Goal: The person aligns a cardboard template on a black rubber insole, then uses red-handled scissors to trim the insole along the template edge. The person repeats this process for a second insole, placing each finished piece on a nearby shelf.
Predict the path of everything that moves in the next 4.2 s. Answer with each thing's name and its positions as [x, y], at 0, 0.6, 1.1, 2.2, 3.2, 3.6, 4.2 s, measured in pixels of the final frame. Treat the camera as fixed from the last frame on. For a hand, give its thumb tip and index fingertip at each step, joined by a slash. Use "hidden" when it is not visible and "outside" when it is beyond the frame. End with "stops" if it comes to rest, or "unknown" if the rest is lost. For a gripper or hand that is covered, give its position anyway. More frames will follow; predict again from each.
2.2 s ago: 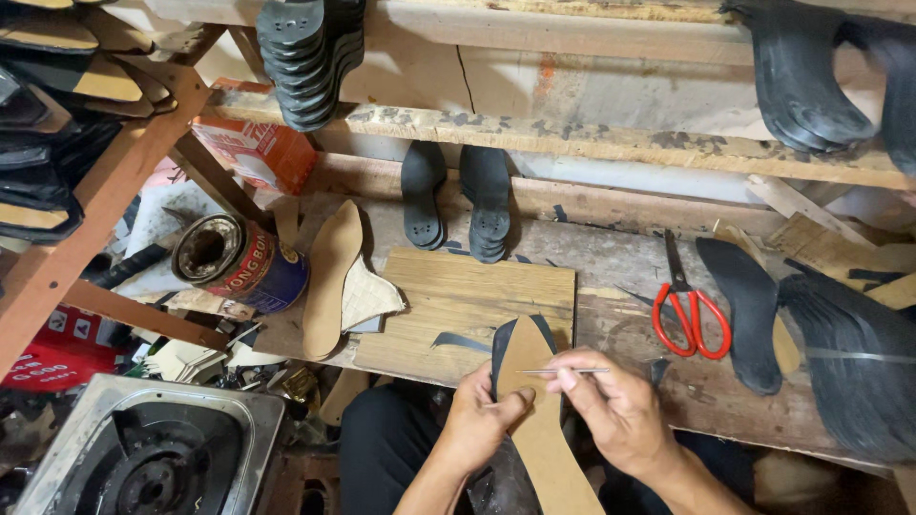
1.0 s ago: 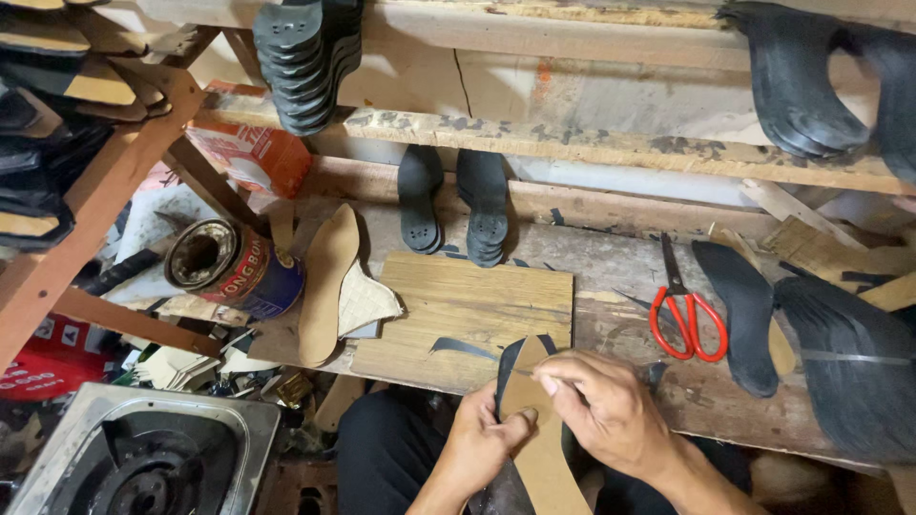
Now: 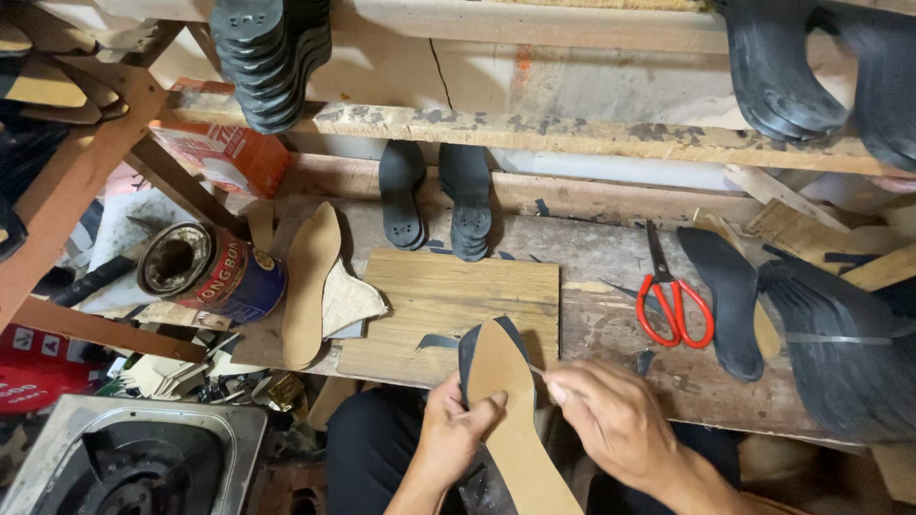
tan cardboard insole template: [511, 431] [524, 445] [512, 433] [529, 436] [586, 331] stops
black rubber insole: [468, 358] [486, 372] [470, 365] [490, 371] [504, 427] [481, 430] [504, 427]
thin silver marking pen: [541, 370] [556, 349] [549, 419] hidden hidden hidden hidden
left hand: [502, 395]/[505, 380] [521, 414]/[524, 399] [504, 402]/[509, 387] [523, 405]/[527, 386] [480, 384]/[489, 372] [466, 390]/[472, 376] [491, 389]/[495, 377]
right hand: [560, 390]/[553, 376] [575, 367]/[568, 349] [567, 435]/[564, 419] [592, 388]/[577, 364] [594, 356]/[613, 314] [666, 346]/[680, 320] [686, 316]/[700, 285]

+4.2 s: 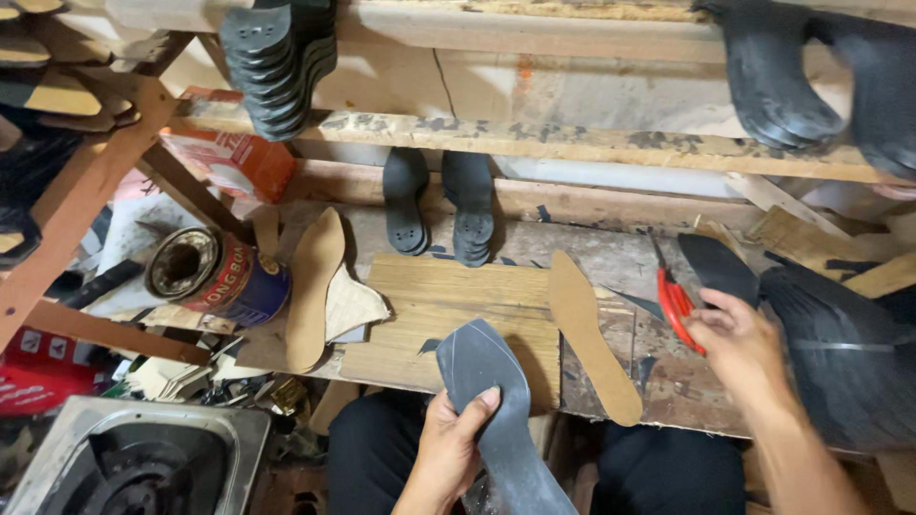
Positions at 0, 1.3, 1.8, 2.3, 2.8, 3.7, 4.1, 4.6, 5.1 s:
black rubber insole: [505, 432] [522, 445] [518, 449] [527, 450] [518, 447] [506, 454] stops
red-handled scissors: [671, 295] [576, 469] [577, 468] [578, 458] [576, 464] [571, 471] [566, 462] [566, 461] [568, 455]
left hand: [492, 394]/[496, 382] [511, 401]/[515, 388] [509, 405]/[513, 391] [520, 409]/[526, 400] [510, 406]/[515, 394] [497, 390]/[495, 359] [495, 389]/[494, 359] [493, 386]/[491, 354] [503, 393]/[505, 362]
right hand: [688, 322]/[703, 291] [574, 477]/[560, 463] [581, 477]/[567, 485] [574, 498]/[566, 460] [581, 478]/[563, 486] [571, 511]/[575, 501] [565, 503]/[567, 494] [556, 504]/[568, 500] [560, 499]/[577, 500]

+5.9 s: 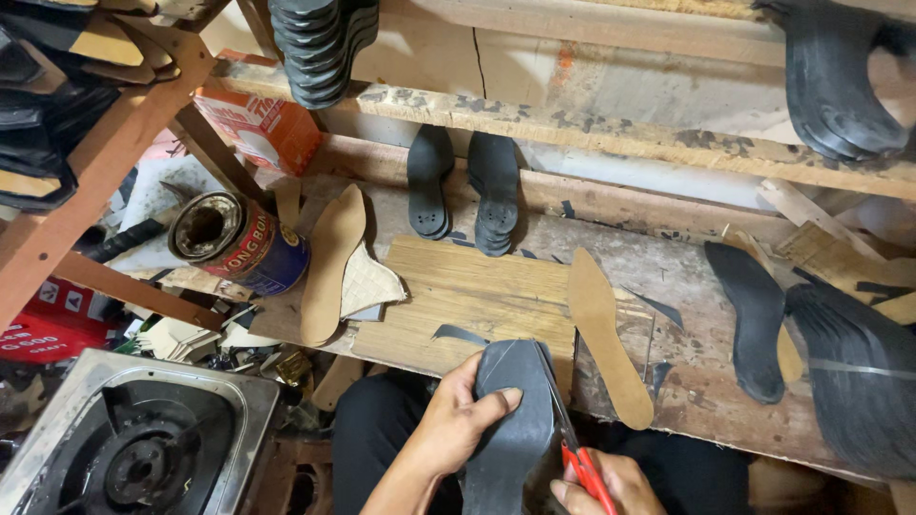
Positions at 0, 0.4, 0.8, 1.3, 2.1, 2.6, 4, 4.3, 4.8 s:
black rubber insole: [508, 451] [509, 458] [505, 458] [496, 460] [482, 468] [470, 476] [416, 368] [407, 369] [403, 377]
red-handled scissors: [572, 448] [568, 442] [567, 437] [568, 437] [579, 446] [587, 454] [560, 428] [551, 421] [545, 423]
left hand: [516, 396]/[522, 359] [521, 407]/[529, 371] [519, 412]/[530, 375] [513, 413]/[526, 375] [505, 424]/[520, 389] [495, 436]/[518, 400] [487, 367]/[480, 343] [484, 366]/[475, 341] [482, 369]/[471, 345]
right hand: [559, 492]/[574, 491] [554, 483]/[560, 470] [553, 480]/[545, 454] [554, 477]/[551, 458] [577, 494]/[591, 484] [592, 506]/[610, 494] [550, 474]/[555, 471] [535, 464]/[537, 462] [528, 467]/[531, 467]

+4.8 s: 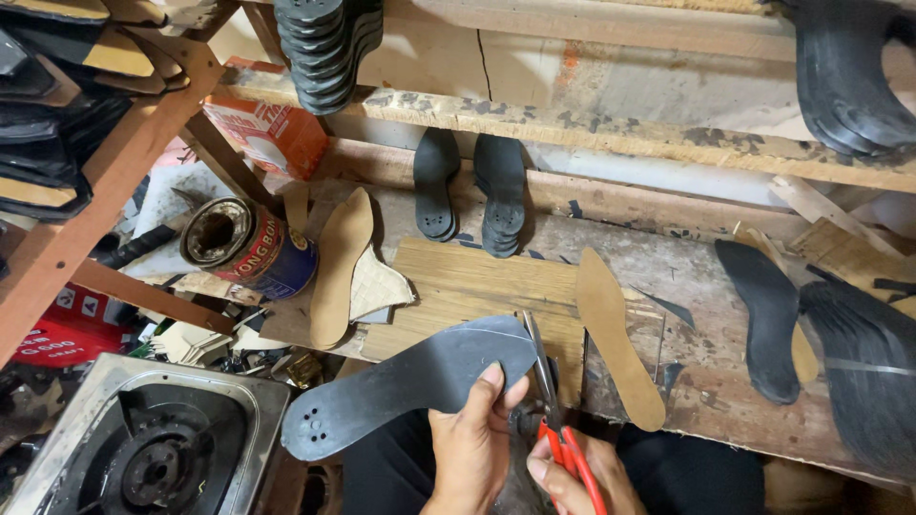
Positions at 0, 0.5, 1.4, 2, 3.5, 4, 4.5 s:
black rubber insole: [412, 379] [407, 368] [413, 365] [411, 364] [425, 365] [434, 373] [446, 381]
red-handled scissors: [555, 425] [575, 424] [563, 433] [572, 443] [580, 462] [578, 460] [572, 456]
left hand: [490, 371]/[479, 346] [489, 376]/[481, 348] [494, 379]/[491, 356] [491, 385]/[490, 363] [499, 405]/[503, 386] [507, 421]/[511, 395] [515, 435]/[518, 396]
right hand: [538, 469]/[541, 469] [563, 471]/[573, 470] [557, 479]/[556, 466] [566, 490]/[570, 478] [575, 505]/[590, 494] [578, 504]/[594, 493] [570, 501]/[584, 491]

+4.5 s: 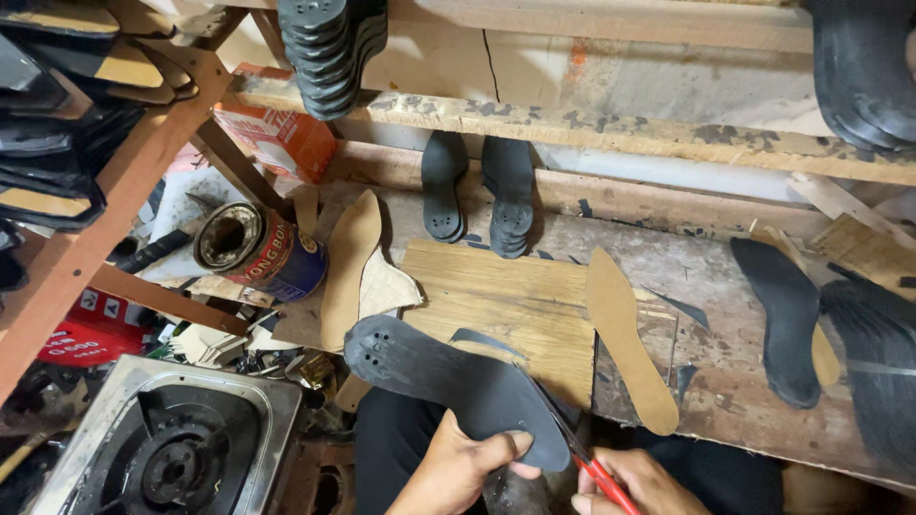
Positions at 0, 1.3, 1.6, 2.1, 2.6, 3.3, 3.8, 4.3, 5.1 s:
black rubber insole: [455, 382] [480, 401] [487, 398] [498, 418] [501, 403] [512, 429] [485, 401] [444, 217] [441, 179]
red-handled scissors: [584, 458] [600, 465] [601, 419] [588, 432] [587, 411] [588, 420] [658, 337] [706, 316] [699, 321]
left hand: [525, 437]/[528, 398] [537, 474]/[544, 421] [541, 473]/[549, 425] [465, 395]/[466, 334] [509, 406]/[493, 350] [523, 431]/[504, 370] [496, 404]/[494, 350] [425, 245]/[418, 227] [474, 253]/[453, 211]
right hand: [582, 503]/[596, 494] [601, 505]/[637, 506] [600, 480]/[608, 486] [599, 493]/[593, 480] [591, 449]/[592, 387] [608, 453]/[611, 403] [636, 353]/[656, 347] [671, 334]/[678, 334] [664, 340]/[673, 339]

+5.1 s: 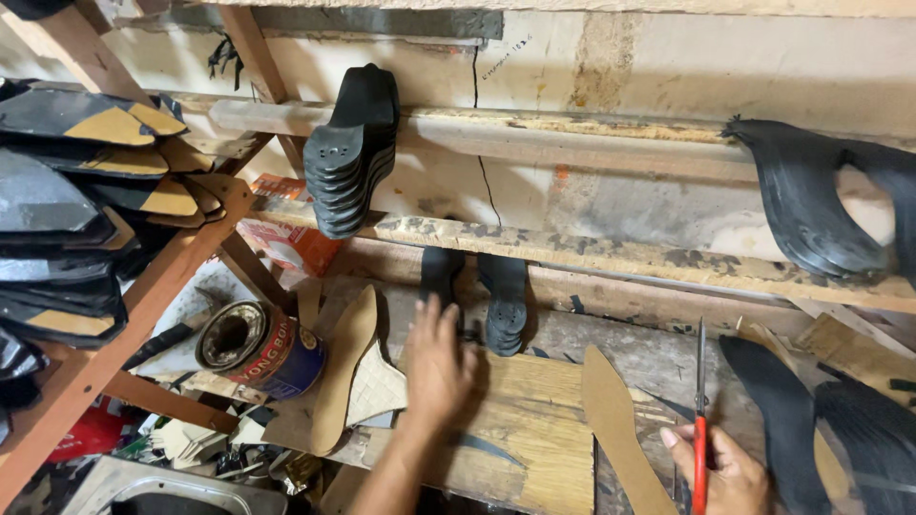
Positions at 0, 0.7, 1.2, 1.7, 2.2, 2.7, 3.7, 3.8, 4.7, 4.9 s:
black rubber insole: [783, 416] [783, 416] [747, 412] [754, 412] [525, 447] [502, 416] [486, 411] [485, 411] [518, 410] [521, 408]
red-handled scissors: [700, 421] [625, 417] [625, 417] [625, 417] [625, 417] [628, 409] [743, 425] stops
left hand: [470, 345]/[450, 305] [478, 367]/[465, 335] [481, 364]/[471, 336] [464, 353]/[466, 335] [543, 464]/[543, 429] [475, 377]/[526, 384] [450, 379]/[499, 382] [449, 379]/[498, 382] [480, 381]/[514, 379] [479, 378]/[517, 375]
right hand: [667, 439]/[677, 438] [710, 446]/[743, 429] [741, 434]/[784, 407] [737, 438]/[794, 386] [593, 484]/[598, 451] [637, 440]/[643, 404] [660, 455]/[659, 429] [661, 455]/[658, 425] [616, 505]/[644, 444] [625, 502]/[652, 450]

